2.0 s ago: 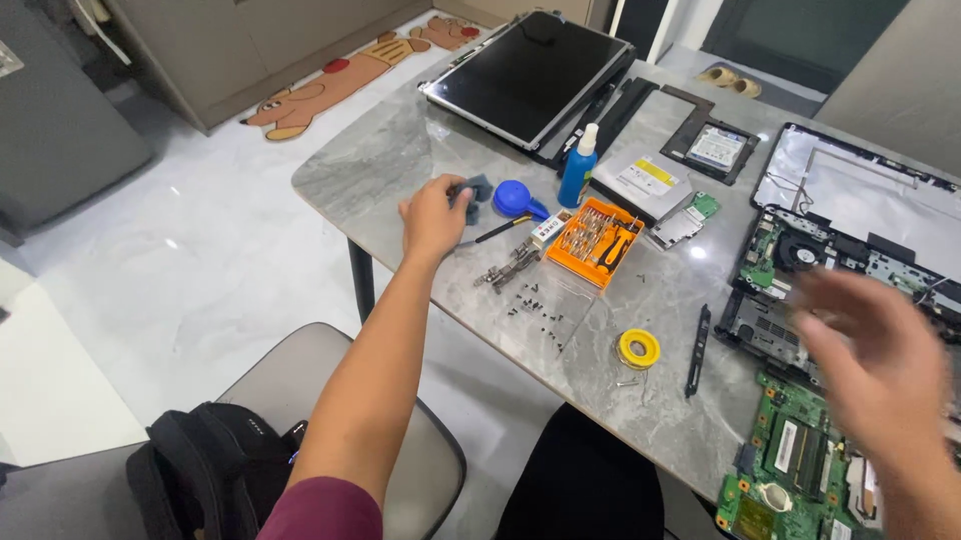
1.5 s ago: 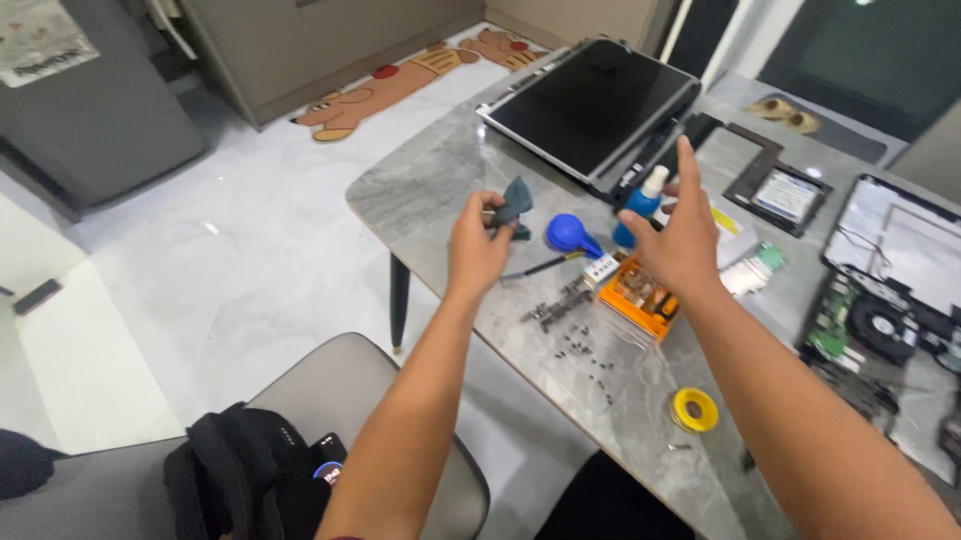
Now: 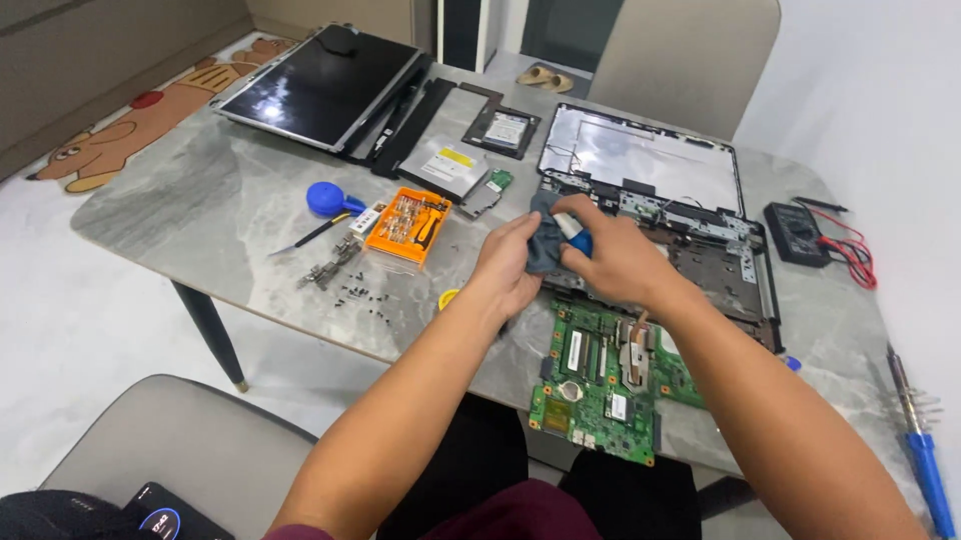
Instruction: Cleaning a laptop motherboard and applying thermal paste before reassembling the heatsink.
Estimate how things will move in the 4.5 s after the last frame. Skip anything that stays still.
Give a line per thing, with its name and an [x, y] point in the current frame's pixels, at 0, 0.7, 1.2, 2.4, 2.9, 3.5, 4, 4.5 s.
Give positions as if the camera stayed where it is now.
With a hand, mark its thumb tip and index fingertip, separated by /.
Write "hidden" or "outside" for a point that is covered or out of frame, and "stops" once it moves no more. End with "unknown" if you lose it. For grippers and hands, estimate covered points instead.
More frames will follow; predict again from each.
grey-blue cleaning cloth: [545, 237] [465, 217] [496, 170] [772, 334] [773, 313] [809, 290] [774, 312] [756, 292]
blue spray bottle: [577, 237] [517, 225] hidden [497, 221] stops
green laptop motherboard with heatsink: [613, 375] [613, 375] [613, 375] [626, 387] [619, 375] [612, 353] [585, 297] [582, 278]
left hand: [536, 214]/[547, 209] [443, 205]/[456, 198] [486, 179]/[485, 157] [594, 440]/[588, 441] [592, 436]/[598, 442] [530, 364]/[548, 351] [510, 293]/[534, 289] [509, 280]/[532, 271]
right hand: [566, 244]/[551, 206] [493, 217]/[507, 177] [547, 180]/[547, 144] [770, 335]/[788, 330] [787, 320]/[794, 314] [840, 298]/[830, 282] [810, 320]/[793, 332] [752, 297]/[756, 301]

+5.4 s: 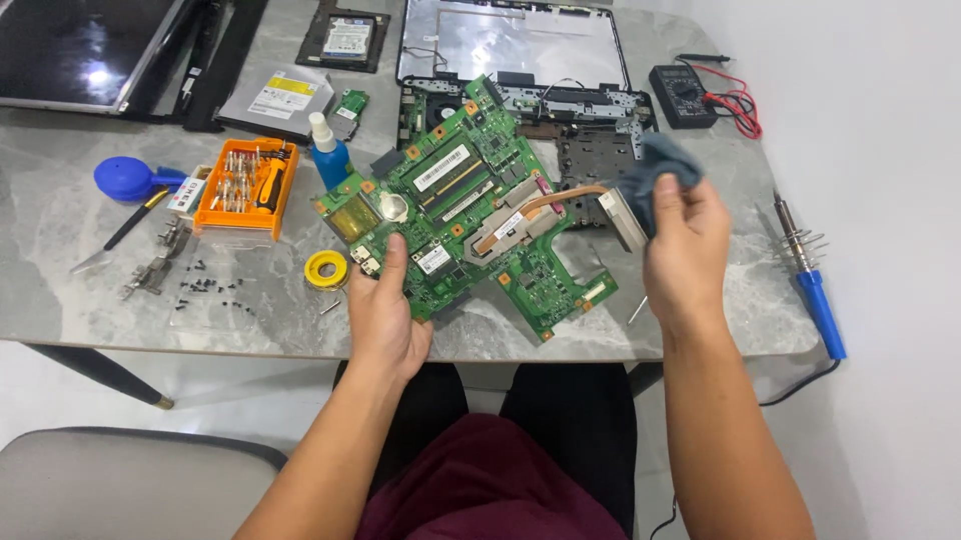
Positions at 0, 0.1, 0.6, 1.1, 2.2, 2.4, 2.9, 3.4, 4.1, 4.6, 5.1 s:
grey-blue cleaning cloth: [659, 175] [666, 173] [624, 182] [620, 188] [699, 186] [688, 180] [705, 193] [702, 198] [706, 203] [650, 276] [597, 264]
green laptop motherboard with heatsink: [468, 214] [470, 216] [454, 219] [452, 213] [486, 239] [489, 241] [500, 244] [500, 246] [501, 247] [413, 234] [396, 255]
left hand: [392, 228]/[387, 231] [390, 226]/[388, 232] [393, 223]/[379, 227] [378, 236]/[375, 234] [400, 239]/[428, 239] [404, 241]/[434, 242] [409, 245]/[443, 250] [408, 264]/[434, 248] [412, 263]/[439, 250] [342, 257]/[385, 209] [335, 228]/[364, 227]
right hand: [664, 173]/[651, 178] [680, 170]/[664, 173] [605, 195]/[620, 187] [605, 205]/[623, 201] [669, 239]/[696, 237] [674, 238]/[687, 216] [719, 227]/[722, 217] [697, 241]/[710, 238] [776, 255]/[726, 209] [666, 339]/[703, 308] [612, 243]/[632, 232]

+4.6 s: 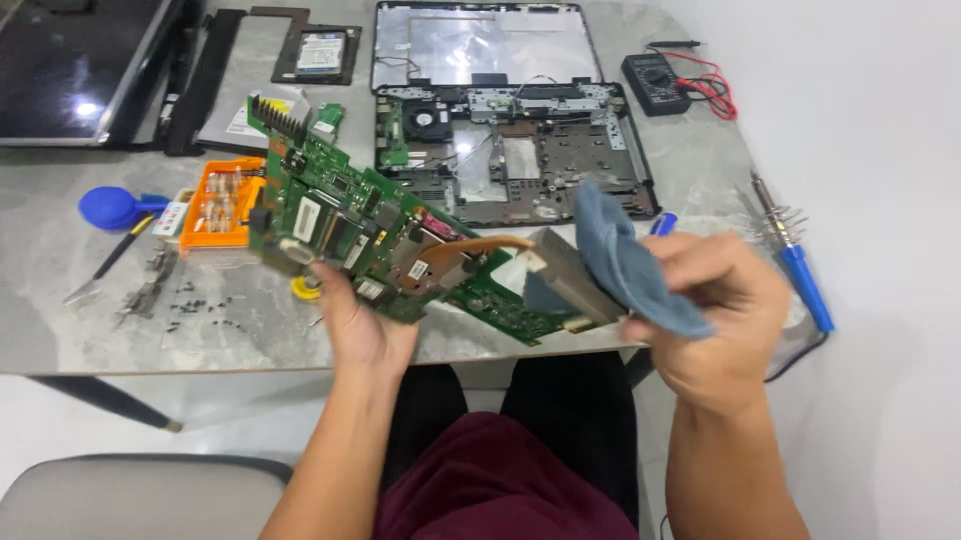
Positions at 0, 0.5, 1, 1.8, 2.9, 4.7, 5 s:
grey-blue cleaning cloth: [623, 262] [577, 257] [544, 275] stops
green laptop motherboard with heatsink: [393, 240] [380, 262] [419, 231] [446, 168] [485, 201] [131, 109] [25, 161]
left hand: [324, 267]/[364, 218] [318, 240]/[347, 237] [339, 229]/[374, 190] [402, 151]/[406, 126] [408, 235]/[447, 217] [180, 276]/[169, 260] outside/[29, 310]
right hand: [634, 322]/[671, 290] [591, 234]/[609, 222] [558, 359]/[582, 282] [554, 212]/[540, 211] [620, 169]/[628, 157] unknown

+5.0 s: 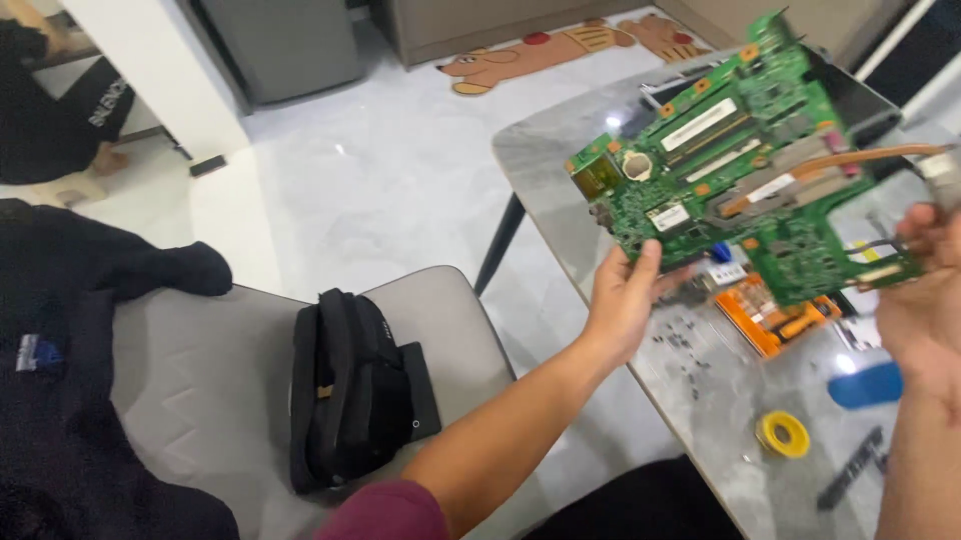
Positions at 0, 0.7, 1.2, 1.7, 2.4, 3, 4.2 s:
green laptop motherboard with heatsink: [743, 180] [580, 144] [563, 149] [708, 188] outside outside outside
small brush with black handle and blue bristles: [674, 249] [674, 249] [672, 254] [871, 280] outside outside outside
blue rubber air blower: [721, 252] [703, 227] [724, 211] stops
left hand: [655, 246]/[653, 258] [528, 199]/[532, 208] [515, 205]/[519, 218] [629, 240]/[638, 246] [828, 383]/[848, 375] [890, 519]/[907, 526] outside
right hand: [957, 217]/[944, 209] [693, 231]/[685, 218] [697, 261]/[671, 248] [878, 275]/[886, 254] outside outside outside

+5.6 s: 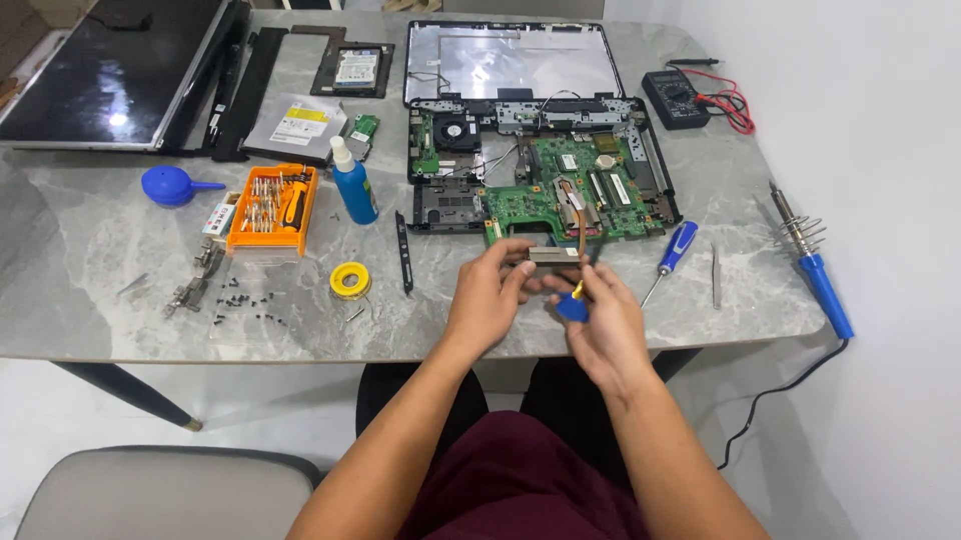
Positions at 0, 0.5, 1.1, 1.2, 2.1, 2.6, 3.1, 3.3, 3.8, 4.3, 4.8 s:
small brush with black handle and blue bristles: [583, 285] [600, 298] [572, 301] [572, 300] [569, 298] [570, 311] [573, 309] [564, 308] [564, 310] [580, 309] [572, 305]
right hand: [586, 267]/[579, 263] [592, 300]/[602, 299] [565, 304]/[573, 303] [566, 302]/[574, 303] [544, 271]/[540, 267] [553, 275]/[544, 274] [554, 277]/[547, 277] [545, 280]/[539, 279] [553, 278]/[543, 276] stops

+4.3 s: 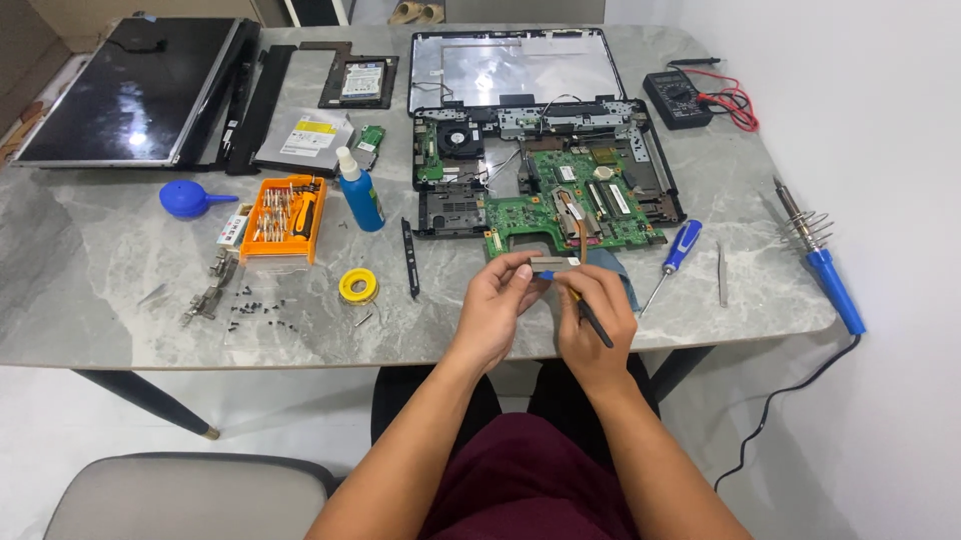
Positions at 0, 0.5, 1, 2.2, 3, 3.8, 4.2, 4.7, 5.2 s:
green laptop motherboard with heatsink: [571, 206] [569, 205] [571, 205] [565, 204] [567, 205] [565, 205] [554, 195] [543, 194] [572, 201]
small brush with black handle and blue bristles: [583, 307] [575, 304] [573, 306] [584, 301] [575, 319] [557, 314] [576, 217] [551, 200] [319, 188]
left hand: [525, 266]/[535, 251] [525, 265]/[534, 250] [526, 265]/[534, 252] [523, 263]/[533, 250] [524, 264]/[530, 250] [512, 259]/[530, 250] [539, 274]/[522, 253] [535, 275]/[516, 246] [547, 267]/[542, 249]
right hand: [563, 277]/[553, 275] [557, 279]/[547, 280] [552, 280]/[542, 279] [568, 278]/[557, 277] [546, 289]/[541, 288] [526, 287]/[521, 284] [552, 238]/[555, 227] [532, 235]/[532, 222] [311, 250]/[312, 214]

